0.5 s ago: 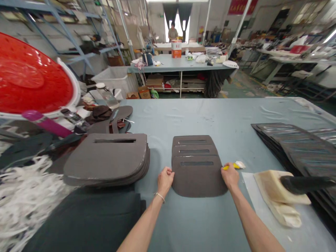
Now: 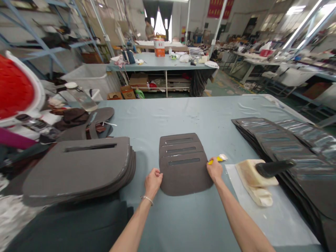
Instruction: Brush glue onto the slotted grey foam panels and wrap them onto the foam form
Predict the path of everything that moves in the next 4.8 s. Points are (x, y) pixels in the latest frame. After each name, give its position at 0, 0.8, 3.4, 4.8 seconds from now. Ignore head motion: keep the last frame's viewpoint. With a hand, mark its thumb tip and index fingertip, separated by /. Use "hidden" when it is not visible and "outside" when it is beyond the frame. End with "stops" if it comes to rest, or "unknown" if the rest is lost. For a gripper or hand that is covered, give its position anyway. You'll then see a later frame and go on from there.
yellow-handled glue brush: (217, 160) (222, 163) (127, 165) (99, 180)
slotted grey foam panel: (186, 174) (188, 173) hidden (176, 164)
dark green fabric piece: (68, 230) outside (179, 193) (179, 193)
left hand: (161, 174)/(159, 173) (133, 209)/(129, 202) (49, 203)/(31, 191) (17, 214)/(25, 197)
right hand: (209, 163)/(210, 162) (209, 168)/(212, 164) (100, 168)/(115, 157) (92, 172)/(103, 176)

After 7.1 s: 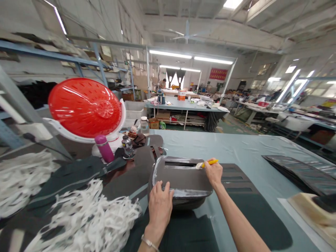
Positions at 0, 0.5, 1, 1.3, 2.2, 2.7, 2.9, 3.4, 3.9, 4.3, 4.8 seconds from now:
yellow-handled glue brush: (207, 163) (221, 162) (223, 177) (225, 177) (304, 225) (294, 208) (289, 205) (286, 205) (285, 204) (286, 204) (293, 204)
slotted grey foam panel: (183, 177) (183, 177) (183, 176) (183, 174) (256, 225) (263, 222) (260, 219) (261, 220) (261, 219) (262, 220) (263, 202)
left hand: (169, 189)/(169, 183) (175, 183)/(173, 184) unknown
right hand: (206, 162)/(205, 163) (217, 162)/(215, 162) (219, 176)/(215, 172) (219, 179)/(214, 174) (289, 217)/(291, 221) (285, 207)/(286, 208) (280, 206)/(281, 205) (277, 205)/(277, 205) (278, 206)/(278, 205) (280, 207)/(278, 205) (287, 210)/(282, 204)

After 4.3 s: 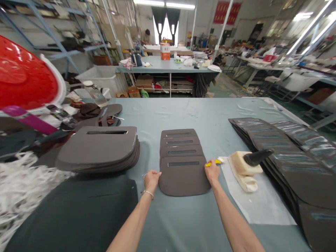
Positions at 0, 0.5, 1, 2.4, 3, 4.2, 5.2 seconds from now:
yellow-handled glue brush: (215, 162) (219, 162) (154, 185) (218, 180) (217, 180) (219, 175) (277, 199)
slotted grey foam panel: (184, 176) (182, 160) stops
dark green fabric piece: (78, 216) (78, 216) (86, 221) (187, 190) (188, 191) (185, 188) (181, 185)
left hand: (160, 173)/(157, 175) (148, 178)/(149, 176) (114, 209)/(115, 207) (162, 185)/(159, 181) (43, 209)/(23, 213) (164, 182)/(163, 176) unknown
right hand: (208, 165)/(209, 164) (212, 167)/(211, 162) (144, 196)/(149, 191) (210, 182)/(211, 182) (209, 182)/(210, 181) (208, 179)/(211, 176) (274, 197)/(270, 194)

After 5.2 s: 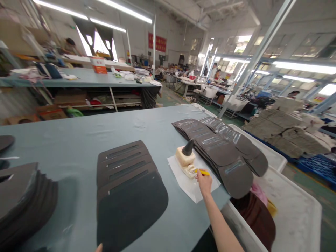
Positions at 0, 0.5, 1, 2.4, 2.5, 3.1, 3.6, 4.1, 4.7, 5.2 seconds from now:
yellow-handled glue brush: (201, 172) (195, 179) hidden outside outside outside outside outside outside outside
slotted grey foam panel: (13, 189) (13, 189) (13, 189) (13, 189) (13, 189) (13, 189) (13, 189) (13, 189) outside outside
right hand: (199, 171)/(198, 171) (194, 180)/(193, 178) unknown

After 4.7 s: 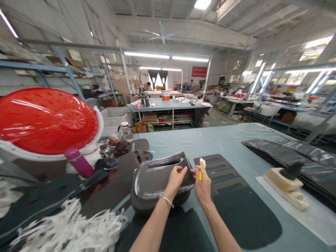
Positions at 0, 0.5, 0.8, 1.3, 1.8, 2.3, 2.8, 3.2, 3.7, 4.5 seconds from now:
yellow-handled glue brush: (201, 170) (197, 176) (213, 179) (287, 212) (277, 197) (271, 194) stops
slotted grey foam panel: (163, 176) (157, 170) (187, 192) (246, 218) (253, 219) (250, 215) (252, 215) (252, 215) (256, 218) (257, 216)
left hand: (186, 169)/(184, 169) (154, 175)/(155, 173) (191, 199)/(188, 180) (245, 213)/(240, 206) (243, 220)/(237, 225) (235, 220)/(229, 215) (233, 220)/(228, 215) (233, 220)/(228, 215) (237, 225)/(233, 220) (236, 224)/(232, 219)
right hand: (197, 170)/(194, 167) (190, 180)/(190, 179) (201, 184)/(204, 181) (278, 210)/(278, 208) (270, 200)/(271, 198) (264, 197)/(265, 196) (263, 196)/(263, 195) (263, 196)/(263, 195) (267, 198)/(266, 197) (269, 199)/(265, 196)

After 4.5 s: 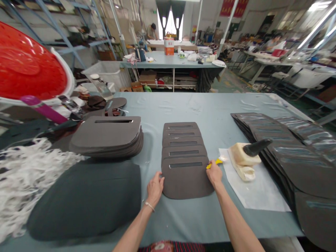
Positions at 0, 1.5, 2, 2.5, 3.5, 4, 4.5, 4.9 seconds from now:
yellow-handled glue brush: (215, 163) (160, 175) (218, 178) (214, 169) (264, 180) (263, 187) (140, 144) (47, 128)
slotted grey foam panel: (187, 177) (187, 169) stops
dark green fabric piece: (88, 199) (73, 213) (184, 200) (189, 193) (187, 188) stops
left hand: (162, 178)/(162, 174) (109, 191)/(109, 185) (165, 187)/(160, 181) (163, 193)/(161, 184) unknown
right hand: (211, 167)/(210, 165) (149, 184)/(154, 181) (204, 180)/(210, 178) (207, 174)/(208, 172) (264, 178)/(261, 178) (259, 184)/(256, 184) (127, 138)/(135, 135) (44, 124)/(51, 124)

